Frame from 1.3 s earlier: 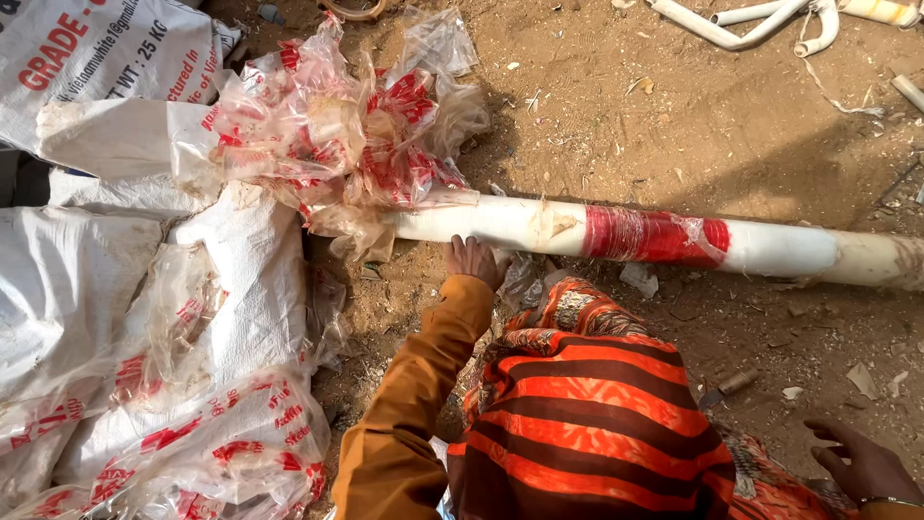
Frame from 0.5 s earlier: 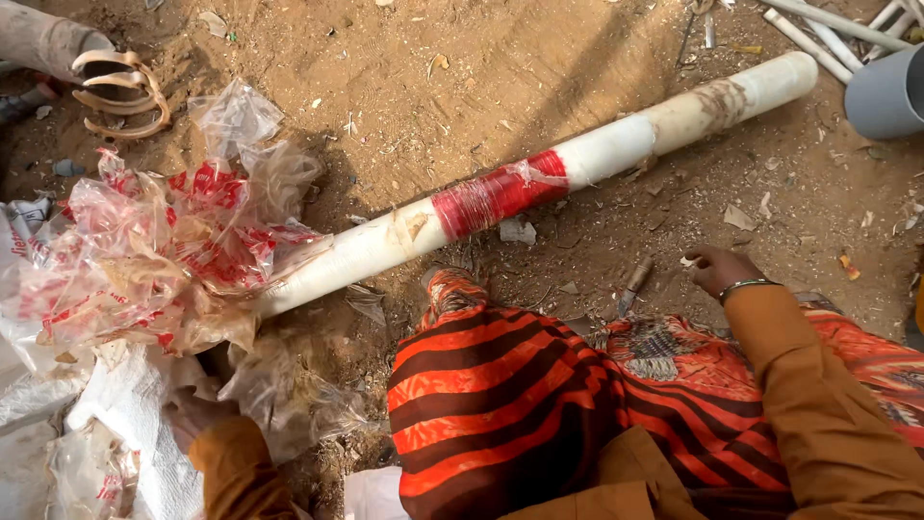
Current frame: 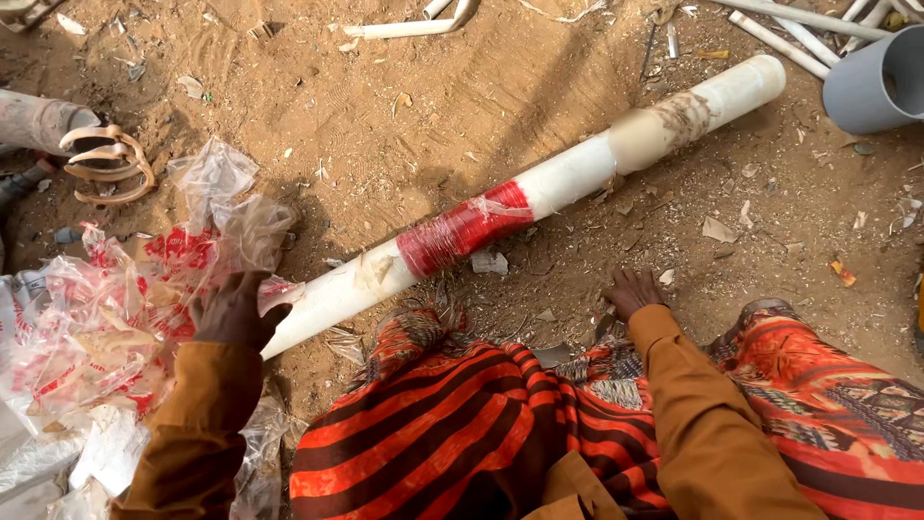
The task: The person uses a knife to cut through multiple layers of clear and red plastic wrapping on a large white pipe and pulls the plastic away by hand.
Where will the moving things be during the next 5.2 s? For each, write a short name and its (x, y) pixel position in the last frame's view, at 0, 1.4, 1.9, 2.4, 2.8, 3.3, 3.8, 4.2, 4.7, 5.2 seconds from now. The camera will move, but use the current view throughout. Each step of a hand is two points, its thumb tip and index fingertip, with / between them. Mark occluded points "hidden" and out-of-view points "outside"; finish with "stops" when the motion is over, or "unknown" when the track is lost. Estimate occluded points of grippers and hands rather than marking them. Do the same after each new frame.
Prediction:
large white pipe with red band: (513, 205) (522, 193) (528, 190) (526, 189) (545, 177) (536, 182) (534, 182) (537, 176) (537, 180) (526, 184)
small knife with wooden handle: (608, 316) (730, 131) (727, 98) (639, 176) (738, 137) (755, 150) (751, 134) (734, 125) (724, 137) (700, 138)
left hand: (285, 311)/(263, 275) (638, 125)/(638, 123) (628, 125)/(629, 122) (627, 131)/(623, 134) (701, 129)/(721, 101) (684, 118)/(685, 112) (697, 121)/(708, 115) (681, 143)/(689, 139) (688, 144)/(689, 138) (648, 154)/(655, 128)
right hand: (620, 307)/(609, 300) (700, 143)/(711, 153) (720, 119)/(725, 102) (627, 186)/(638, 194) (728, 153)/(731, 150) (750, 140)/(731, 161) (742, 139)/(737, 155) (733, 129)/(729, 135) (715, 140)/(723, 150) (692, 147)/(698, 132)

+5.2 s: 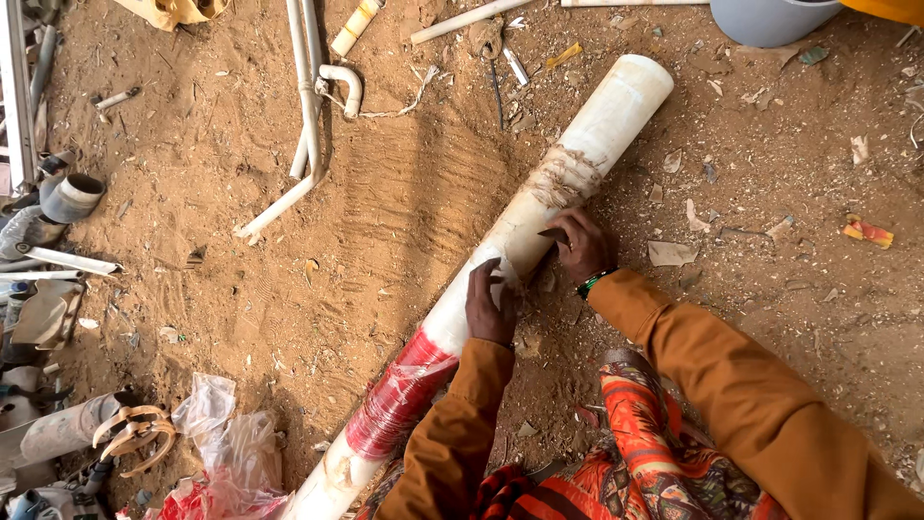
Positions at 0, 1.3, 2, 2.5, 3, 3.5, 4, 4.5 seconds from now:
large white pipe with red band: (462, 300) (457, 301) (450, 314) (447, 313) (453, 300) stops
small knife with wooden handle: (554, 234) (546, 262) (516, 285) (578, 281) (546, 256) (524, 256) (503, 255) (509, 297)
left hand: (507, 284)/(496, 257) (515, 281)/(515, 278) (506, 303)/(486, 252) (484, 265)/(476, 266) (512, 249)/(505, 253) (507, 294)/(476, 241) (507, 297)/(437, 242) (514, 303)/(435, 244)
right hand: (559, 236)/(551, 225) (545, 281)/(532, 256) (498, 284)/(500, 291) (549, 303)/(566, 284) (553, 261)/(555, 253) (531, 251)/(531, 254) (500, 257)/(505, 268) (511, 283)/(523, 284)

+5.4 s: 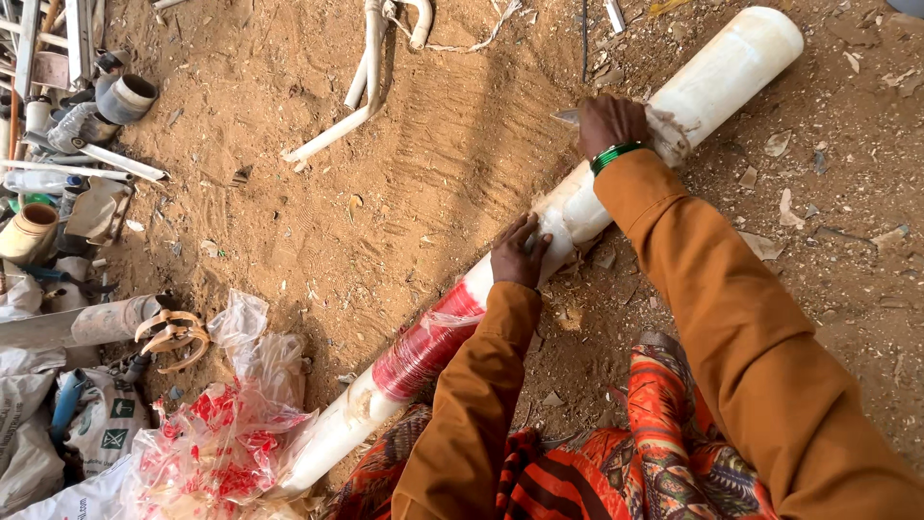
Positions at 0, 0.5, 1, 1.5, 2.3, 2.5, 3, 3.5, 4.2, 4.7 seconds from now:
large white pipe with red band: (520, 248) (516, 252) (520, 250) (527, 262) (502, 284) (503, 279) (511, 270) stops
small knife with wooden handle: (572, 117) (706, 129) (583, 232) (592, 257) hidden hidden hidden (905, 370) (573, 228) (566, 226)
left hand: (546, 234)/(532, 215) (565, 213)/(553, 215) (549, 205)/(542, 203) (566, 236)/(547, 226) (558, 232)/(551, 228) (560, 234)/(548, 225) (561, 233)/(547, 228) (551, 222)/(541, 219) (560, 286)/(499, 231) (561, 284)/(487, 227)
right hand: (586, 139)/(593, 129) (674, 129)/(688, 119) (580, 234)/(579, 220) (596, 268)/(593, 249) outside/(720, 511) outside/(753, 493) (762, 500)/(744, 464) (891, 403)/(906, 347) (577, 227)/(578, 221) (561, 228)/(569, 223)

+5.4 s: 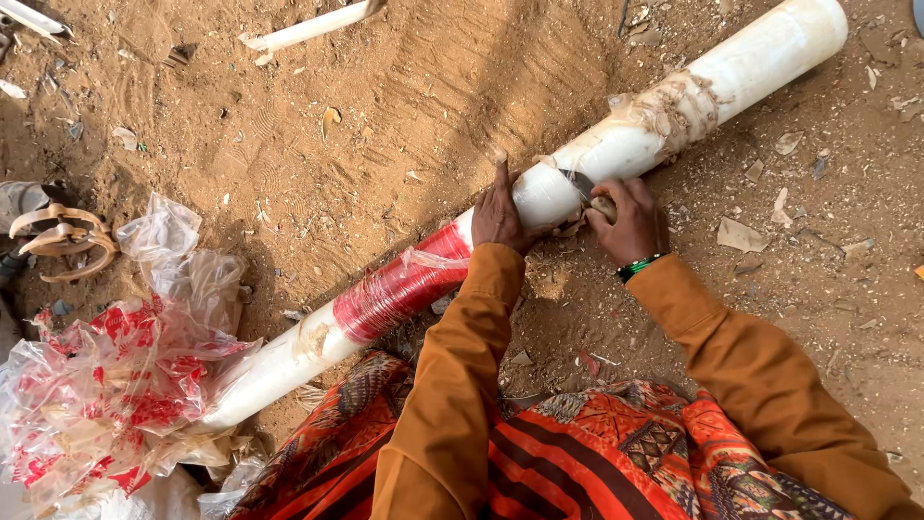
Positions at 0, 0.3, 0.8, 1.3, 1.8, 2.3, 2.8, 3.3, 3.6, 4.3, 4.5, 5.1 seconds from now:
large white pipe with red band: (513, 207) (511, 203) (510, 198) (509, 198) (512, 214) (517, 203) (507, 212) (526, 290) (491, 281) (481, 293) (479, 301) (460, 310)
small knife with wooden handle: (589, 192) (582, 178) (586, 175) (569, 158) (600, 193) (619, 161) (580, 160) (623, 240) (630, 185) (676, 199) (629, 266) (647, 279)
left hand: (556, 232)/(494, 154) (557, 229)/(495, 153) (557, 228)/(494, 150) (556, 223)/(494, 148) (583, 182)/(557, 156) (554, 169)/(551, 172) (564, 234)/(564, 146) (594, 312)/(600, 233) (573, 279)/(569, 228) (565, 292)/(548, 223) (575, 301)/(555, 229) (570, 301)/(559, 238)
right hand: (593, 211)/(600, 191) (588, 195)/(596, 179) (598, 173)/(593, 181) (557, 150)/(563, 150) (611, 202)/(604, 194) (603, 171)/(603, 156) (581, 162)/(592, 154) (641, 242)/(644, 242) (628, 203)/(631, 187) (650, 219)/(662, 184) (621, 276)/(631, 249) (634, 280)/(647, 267)

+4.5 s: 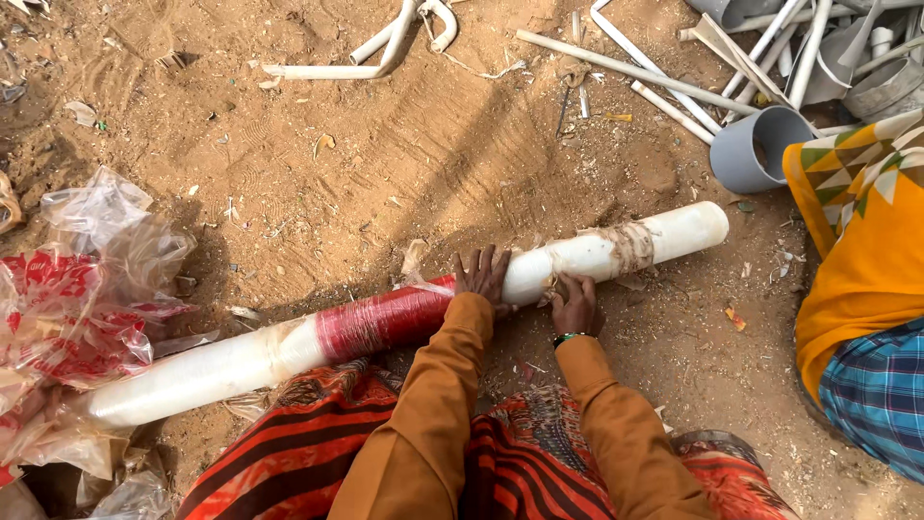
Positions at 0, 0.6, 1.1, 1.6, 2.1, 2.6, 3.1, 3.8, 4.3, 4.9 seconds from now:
large white pipe with red band: (433, 306) (416, 312) (399, 321) (385, 325) (401, 318) (418, 304) (436, 292) (443, 304) (451, 292) (461, 284)
small knife with wooden handle: (560, 289) (570, 302) (653, 345) (597, 270) (612, 236) (591, 216) (587, 209) (582, 276) (576, 261) (578, 242)
strip of clear plastic wrap: hidden hidden hidden hidden hidden (543, 271) (526, 279) (542, 289) (534, 289) (521, 286)
left hand: (515, 315)/(508, 254) (514, 312)/(511, 260) (515, 276)/(509, 271) (503, 261)/(497, 262) (560, 278)/(565, 254) (536, 287)/(536, 282) (524, 312)/(525, 307) (531, 285)/(522, 291) (520, 277)/(527, 301) (521, 299)/(524, 314)
right hand: (553, 296)/(563, 276) (561, 301)/(571, 292) (623, 345)/(632, 341) (580, 270)/(590, 265) (581, 248)/(591, 254) (574, 230)/(589, 233) (571, 223)/(586, 225) (551, 273)/(572, 270) (540, 265)/(579, 251) (543, 242)/(582, 238)

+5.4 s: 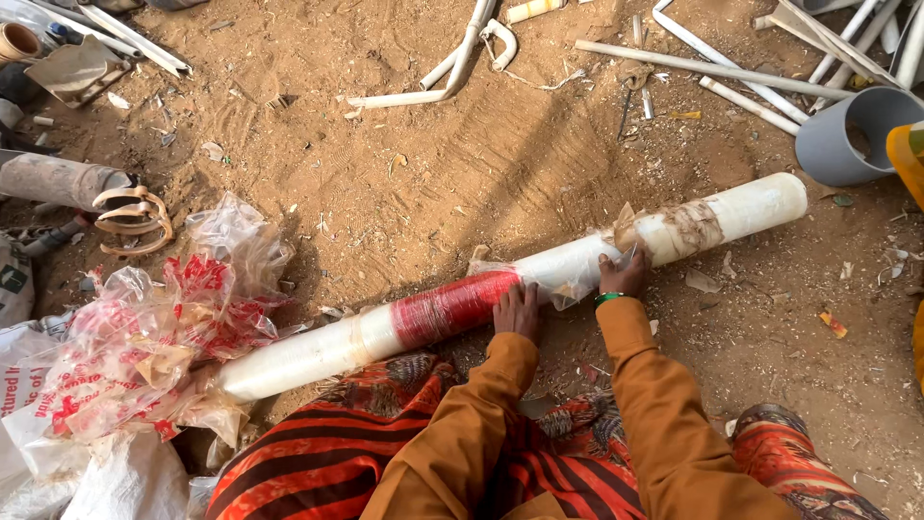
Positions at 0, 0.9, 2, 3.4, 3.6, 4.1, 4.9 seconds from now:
large white pipe with red band: (517, 285) (496, 284) (498, 293) (483, 297) (481, 298) (483, 302) (490, 308)
small knife with wooden handle: (627, 257) (561, 296) (594, 297) (598, 329) (661, 330) (654, 337) hidden
strip of clear plastic wrap: (569, 289) (564, 280) (578, 305) (568, 301) (569, 310) (577, 299) (584, 316)
left hand: (539, 314)/(532, 282) (499, 256)/(494, 256) (556, 293)/(543, 281) (565, 257)/(566, 244) (565, 299)/(570, 276) (591, 293)/(569, 293) (588, 303)/(581, 298)
right hand: (600, 253)/(638, 241) (546, 294)/(552, 293) (575, 283)/(587, 289) (575, 327)/(584, 323) (621, 323)/(651, 336) (627, 334)/(660, 325) (635, 445)/(633, 429)

